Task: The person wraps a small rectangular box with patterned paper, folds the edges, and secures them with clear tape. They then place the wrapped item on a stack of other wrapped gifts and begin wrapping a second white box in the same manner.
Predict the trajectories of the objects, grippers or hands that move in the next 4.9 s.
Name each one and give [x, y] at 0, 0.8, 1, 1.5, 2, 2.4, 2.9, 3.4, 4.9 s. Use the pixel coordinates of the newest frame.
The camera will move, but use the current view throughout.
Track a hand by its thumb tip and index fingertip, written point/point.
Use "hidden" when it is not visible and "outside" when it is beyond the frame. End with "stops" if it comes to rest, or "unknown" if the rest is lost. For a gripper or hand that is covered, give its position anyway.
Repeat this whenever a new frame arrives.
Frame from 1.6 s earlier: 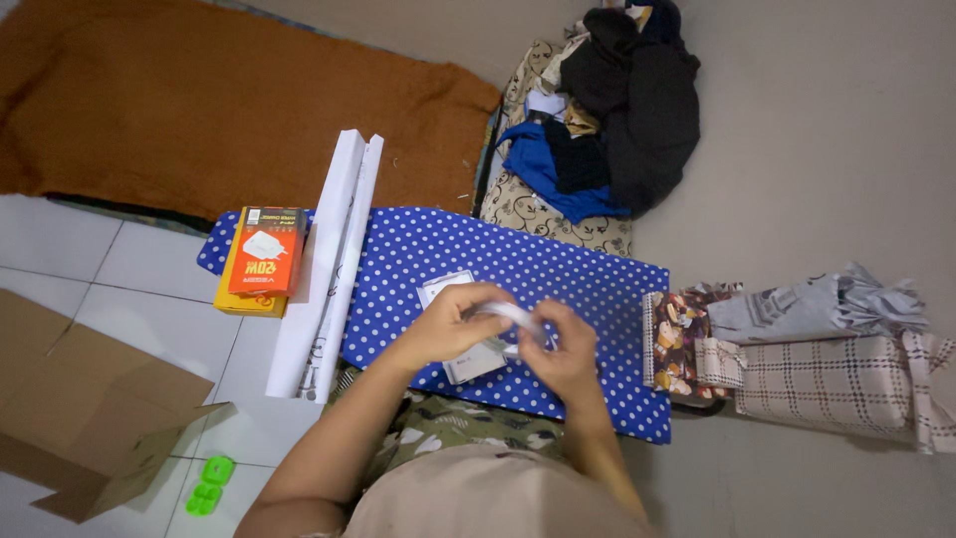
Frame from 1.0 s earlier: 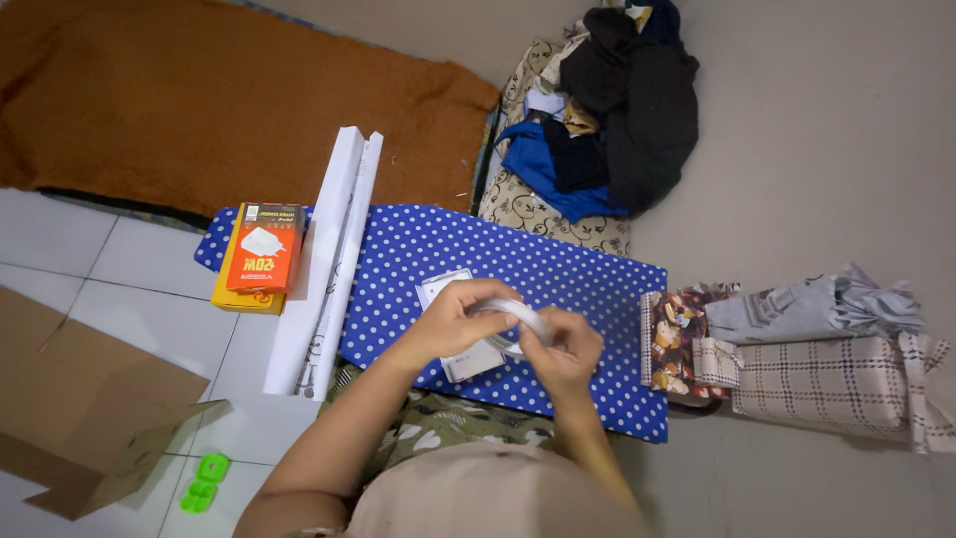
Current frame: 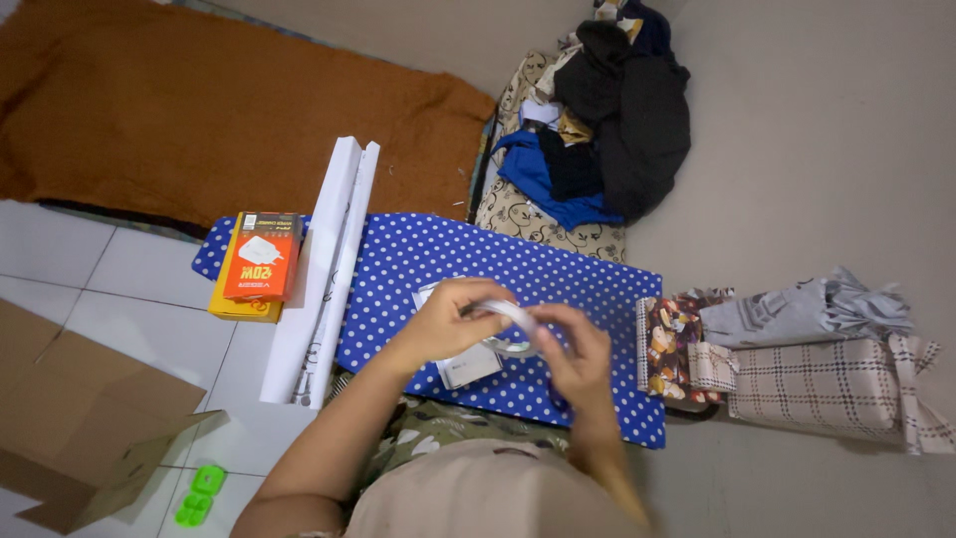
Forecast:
roll of clear tape: [503, 327] [496, 321] [496, 302] [526, 318] [525, 322] [520, 299] [530, 327] [544, 327] hidden
black-handled scissors: hidden [556, 374] [556, 374] [556, 374] [562, 366] [560, 353] [575, 328] [571, 344] [539, 351]
left hand: [504, 324]/[514, 311] [502, 289]/[511, 292] [490, 275]/[503, 285] [522, 302]/[533, 279] [564, 292]/[563, 286] [552, 277]/[551, 272] [561, 305]/[563, 299] [539, 340]/[548, 279] [470, 335]/[481, 312]
right hand: [538, 331]/[542, 312] [555, 313]/[551, 314] [584, 298]/[578, 302] [567, 291]/[568, 287] [564, 364]/[577, 350] [561, 370]/[563, 348] [575, 358]/[587, 315] [562, 367]/[579, 348] [513, 291]/[484, 270]

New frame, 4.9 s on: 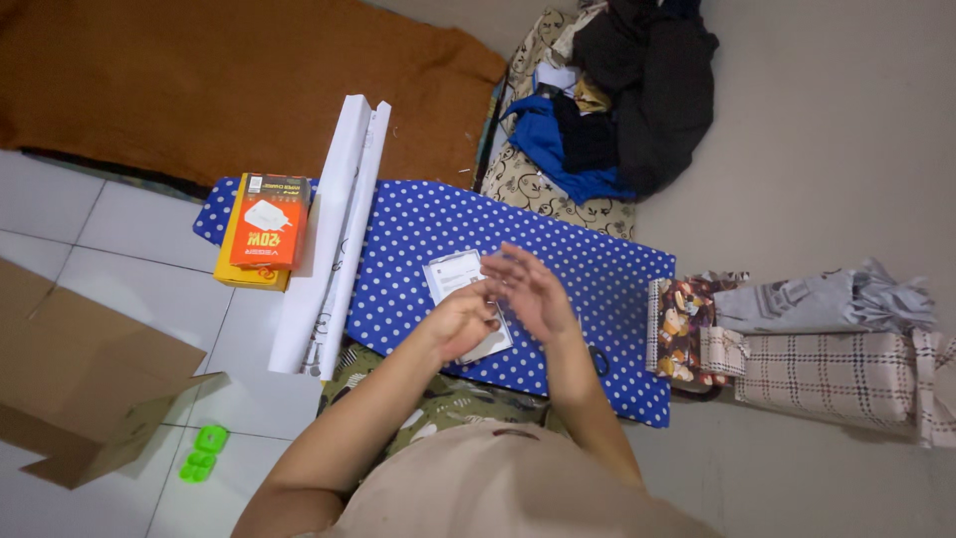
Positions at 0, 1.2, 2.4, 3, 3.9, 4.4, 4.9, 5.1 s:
white Galaxy A17 phone box: [468, 305] [469, 303] [465, 301] [464, 300] [468, 299] [490, 303] [502, 307] [504, 331]
left hand: [486, 314]/[499, 291] [437, 279]/[431, 245] [470, 309]/[493, 279] [472, 308]/[497, 278] [475, 306]/[494, 281] [480, 320]/[496, 294] [485, 309]/[481, 268] [494, 315]/[474, 255]
right hand: [535, 272]/[504, 248] [507, 279]/[508, 275] [509, 277]/[514, 278] [508, 281]/[521, 274] [519, 279]/[521, 270] [530, 293]/[546, 264] [529, 293]/[526, 256] [529, 281]/[522, 261]

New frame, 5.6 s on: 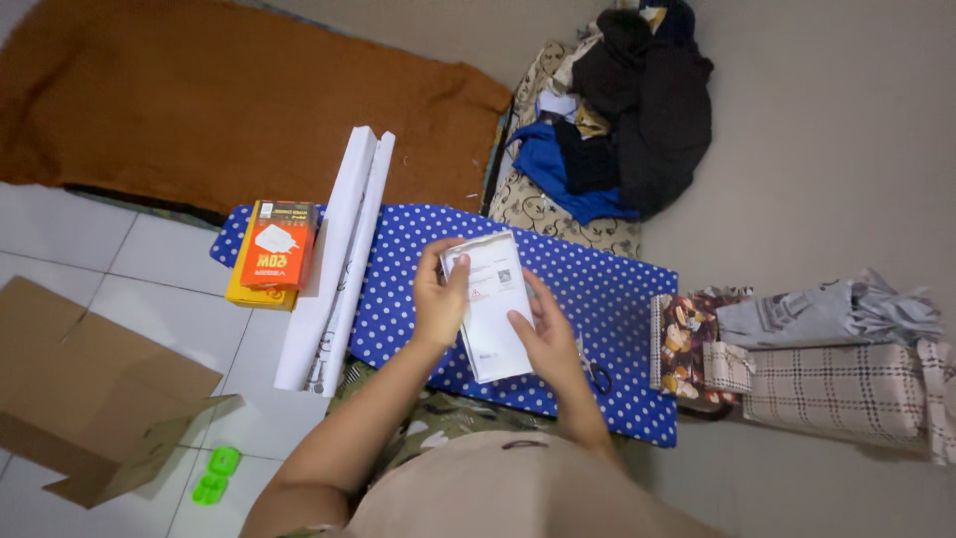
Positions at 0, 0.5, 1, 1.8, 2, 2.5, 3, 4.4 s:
white Galaxy A17 phone box: [491, 306] [508, 292] [499, 295] [508, 264] [503, 279] [544, 307] [525, 297] [484, 306]
white-backed wrapping paper sheet: [336, 262] [336, 262] [336, 262] [336, 262] [336, 262] [340, 263] [461, 254] [503, 281]
left hand: [466, 258]/[463, 244] [504, 274]/[498, 250] [503, 248]/[488, 238] [498, 248]/[488, 223] [492, 265]/[483, 236] [373, 316]/[362, 307] [429, 269]/[428, 255] [444, 305]/[435, 298]
right hand: [508, 316]/[523, 270] [522, 319]/[514, 289] [505, 314]/[524, 279] [562, 291]/[525, 280] [517, 304]/[530, 271] [553, 319]/[553, 306] [536, 315]/[537, 306] [493, 316]/[515, 299]

